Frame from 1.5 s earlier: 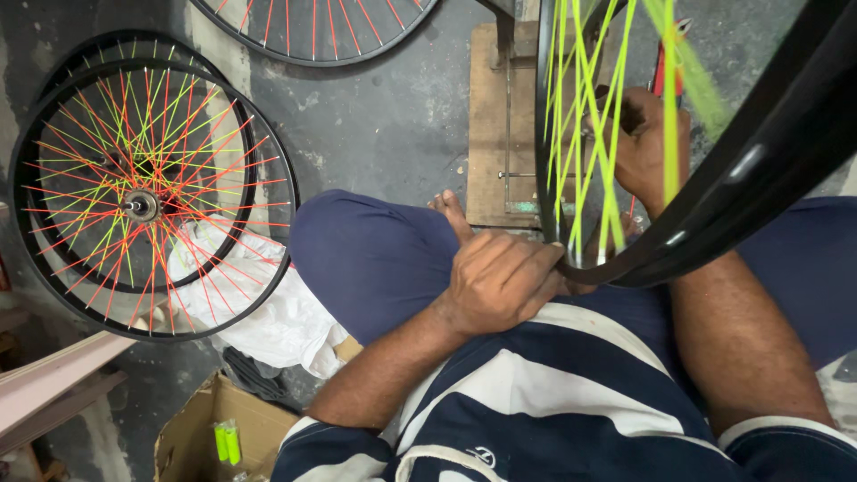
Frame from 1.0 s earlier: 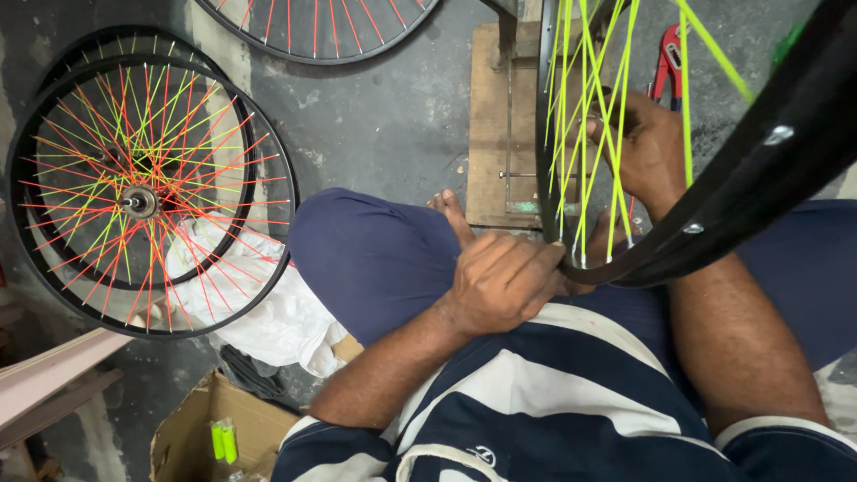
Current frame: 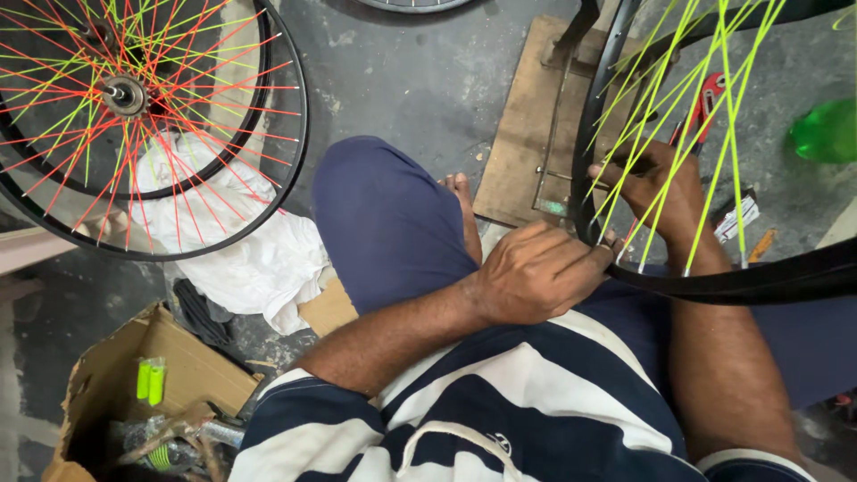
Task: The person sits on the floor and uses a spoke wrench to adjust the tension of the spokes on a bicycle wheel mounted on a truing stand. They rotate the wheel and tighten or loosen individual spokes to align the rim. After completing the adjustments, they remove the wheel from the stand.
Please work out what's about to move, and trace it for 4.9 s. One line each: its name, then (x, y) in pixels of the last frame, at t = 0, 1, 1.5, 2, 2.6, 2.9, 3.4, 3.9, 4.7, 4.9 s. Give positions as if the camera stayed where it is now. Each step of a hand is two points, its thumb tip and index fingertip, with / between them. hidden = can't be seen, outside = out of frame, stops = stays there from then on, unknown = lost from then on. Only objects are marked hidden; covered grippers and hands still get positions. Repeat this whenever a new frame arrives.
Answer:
black wheel with neon yellow spokes: (716, 120) (737, 136) (766, 147) (719, 162) (722, 163) (740, 161) (740, 160) (756, 153) (737, 107) (738, 106)
small round metal spoke wrench: (603, 166) (592, 169) (634, 140) (648, 137) (651, 134) (649, 136) (655, 129) (649, 131) (614, 162) (611, 158)
left hand: (601, 277)/(606, 252) (595, 282)/(607, 251) (671, 314)/(657, 267) (562, 257)/(578, 230) (562, 254)/(576, 231) (588, 283)/(591, 257) (591, 281)/(596, 256) (612, 285)/(606, 246) (624, 135)/(628, 118) (626, 135)/(629, 118)
right hand: (593, 174)/(611, 156) (576, 180)/(598, 164) (629, 151)/(632, 130) (653, 141)/(646, 127) (649, 134)/(647, 114) (648, 136)/(648, 116) (644, 136)/(653, 116) (636, 142)/(649, 120) (611, 179)/(616, 145) (602, 174)/(613, 148)

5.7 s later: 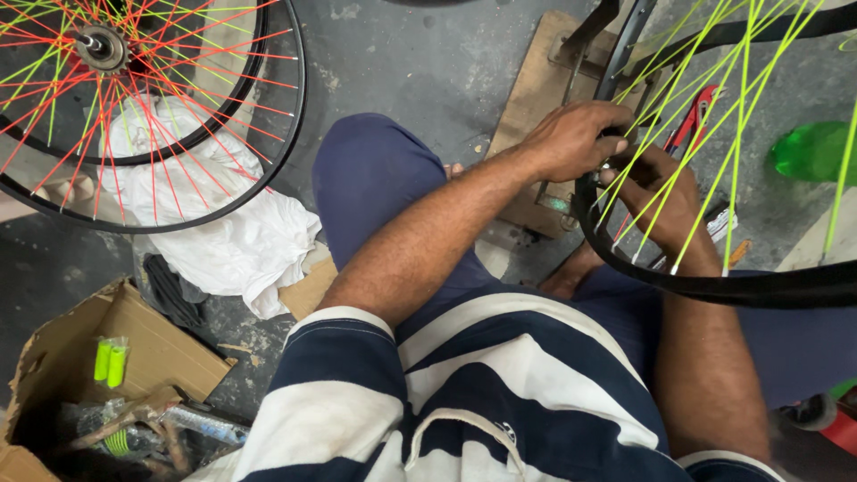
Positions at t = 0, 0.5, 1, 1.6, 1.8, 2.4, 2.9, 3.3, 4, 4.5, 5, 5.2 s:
black wheel with neon yellow spokes: (730, 127) (737, 126) (741, 123) (741, 124) (740, 125) (733, 131) (842, 142) (718, 160) (713, 166) stops
small round metal spoke wrench: (607, 166) (616, 165) (620, 167) (618, 165) (615, 163) (616, 157) (616, 151) (650, 140) (645, 148) (640, 151) stops
left hand: (622, 144)/(629, 126) (614, 161)/(625, 129) (605, 170)/(603, 149) (617, 165)/(603, 150) (610, 173)/(596, 160) (608, 167)/(582, 162) (766, 300)/(753, 248) (562, 256)/(576, 229) stops
right hand: (606, 178)/(613, 153) (605, 179)/(611, 156) (615, 181)/(628, 159) (602, 184)/(608, 163) (601, 182)/(609, 160) (591, 180)/(599, 157) (618, 160)/(614, 141) (646, 146)/(647, 126) (633, 152)/(636, 134) (630, 154)/(630, 135) stops

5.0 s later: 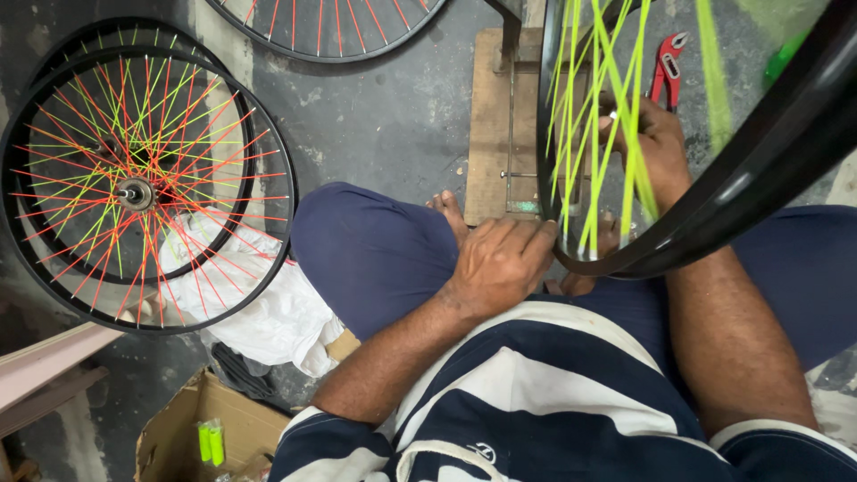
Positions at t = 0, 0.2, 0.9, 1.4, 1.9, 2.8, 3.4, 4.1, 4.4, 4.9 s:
black wheel with neon yellow spokes: (669, 120) (668, 121) (669, 119) (708, 55) (715, 61) (704, 79) (697, 108) (687, 117) (682, 121) (684, 124)
small round metal spoke wrench: (612, 116) (611, 117) (602, 119) (584, 139) (580, 139) (579, 143) (606, 120) hidden hidden hidden
left hand: (546, 246)/(550, 224) (545, 249)/(550, 227) (557, 255)/(546, 212) (611, 107)/(603, 50) (615, 108)/(599, 51) (613, 114)/(595, 57) (580, 93)/(565, 66) (540, 248)/(548, 219) (550, 250)/(554, 224) (549, 247)/(551, 223)
right hand: (603, 122)/(599, 105) (600, 123)/(596, 106) (592, 126)/(599, 100) (591, 148)/(592, 112) (578, 152)/(585, 131) (569, 159)/(572, 131) (598, 123)/(611, 99) (593, 129)/(611, 106) (591, 130)/(608, 112) (592, 132)/(606, 112)

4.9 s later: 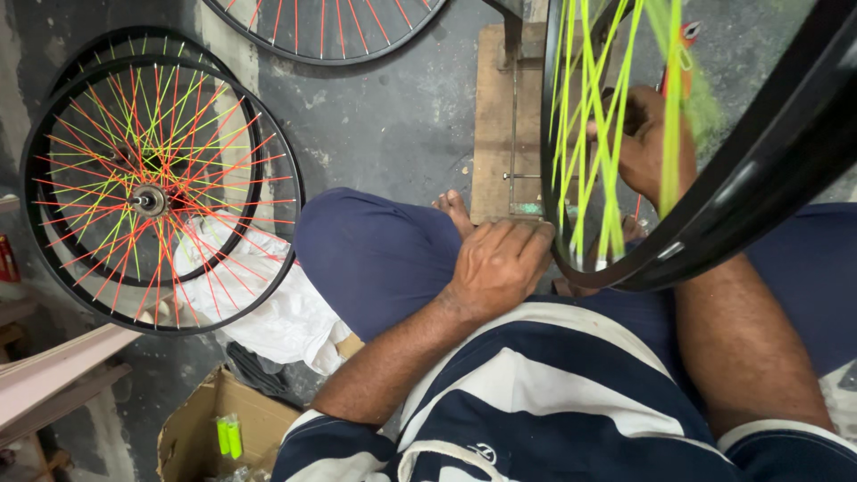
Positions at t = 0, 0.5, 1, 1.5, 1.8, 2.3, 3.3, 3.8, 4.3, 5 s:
black wheel with neon yellow spokes: (669, 127) (672, 126) (672, 123) (677, 118) (672, 117) outside outside outside outside outside
left hand: (547, 250)/(547, 226) (546, 251)/(548, 227) (547, 252)/(548, 226) (642, 294)/(604, 243) (521, 228)/(539, 195) (506, 145)/(497, 132) (491, 67)/(485, 60) (479, 33)/(467, 23) unknown
right hand: (592, 129)/(607, 106) (594, 129)/(612, 105) (590, 124)/(608, 103) (587, 120)/(607, 104) (600, 116)/(615, 96) (586, 121)/(595, 113) (581, 75)/(575, 80) (567, 125)/(586, 55) (535, 158)/(564, 79) (536, 155)/(566, 78)

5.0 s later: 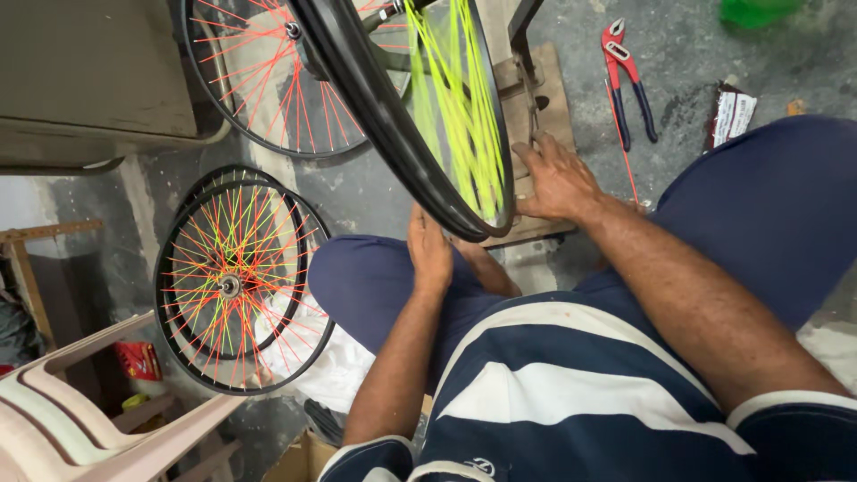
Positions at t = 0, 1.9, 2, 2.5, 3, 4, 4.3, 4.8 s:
black wheel with neon yellow spokes: (415, 87) (323, 93) stops
right hand: (512, 209)/(518, 142) (542, 173)/(548, 129) (554, 144)/(565, 94) outside outside outside outside outside

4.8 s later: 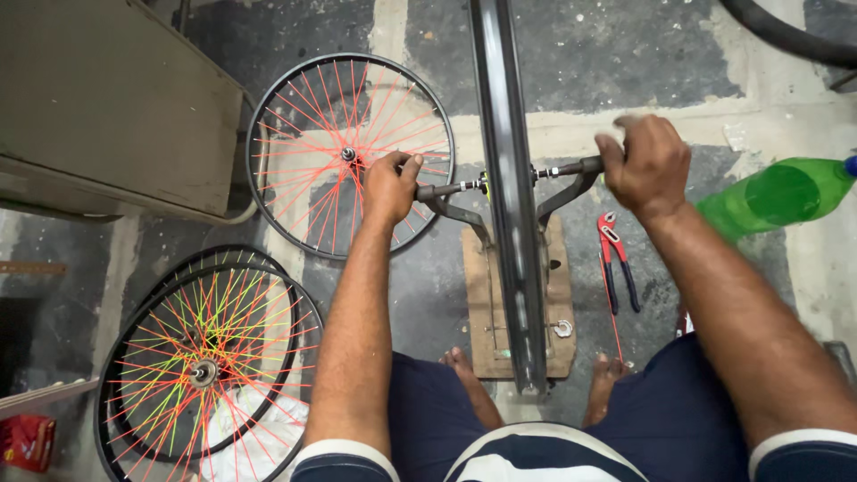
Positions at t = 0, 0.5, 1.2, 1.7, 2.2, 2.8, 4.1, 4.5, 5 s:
right hand: (591, 127)/(618, 119) (588, 133)/(614, 120) (575, 142)/(608, 123) (586, 139)/(610, 126) (584, 136)/(608, 125) (626, 152)/(614, 150) (634, 156)/(623, 145) (639, 161)/(632, 140) (645, 144)/(632, 136)

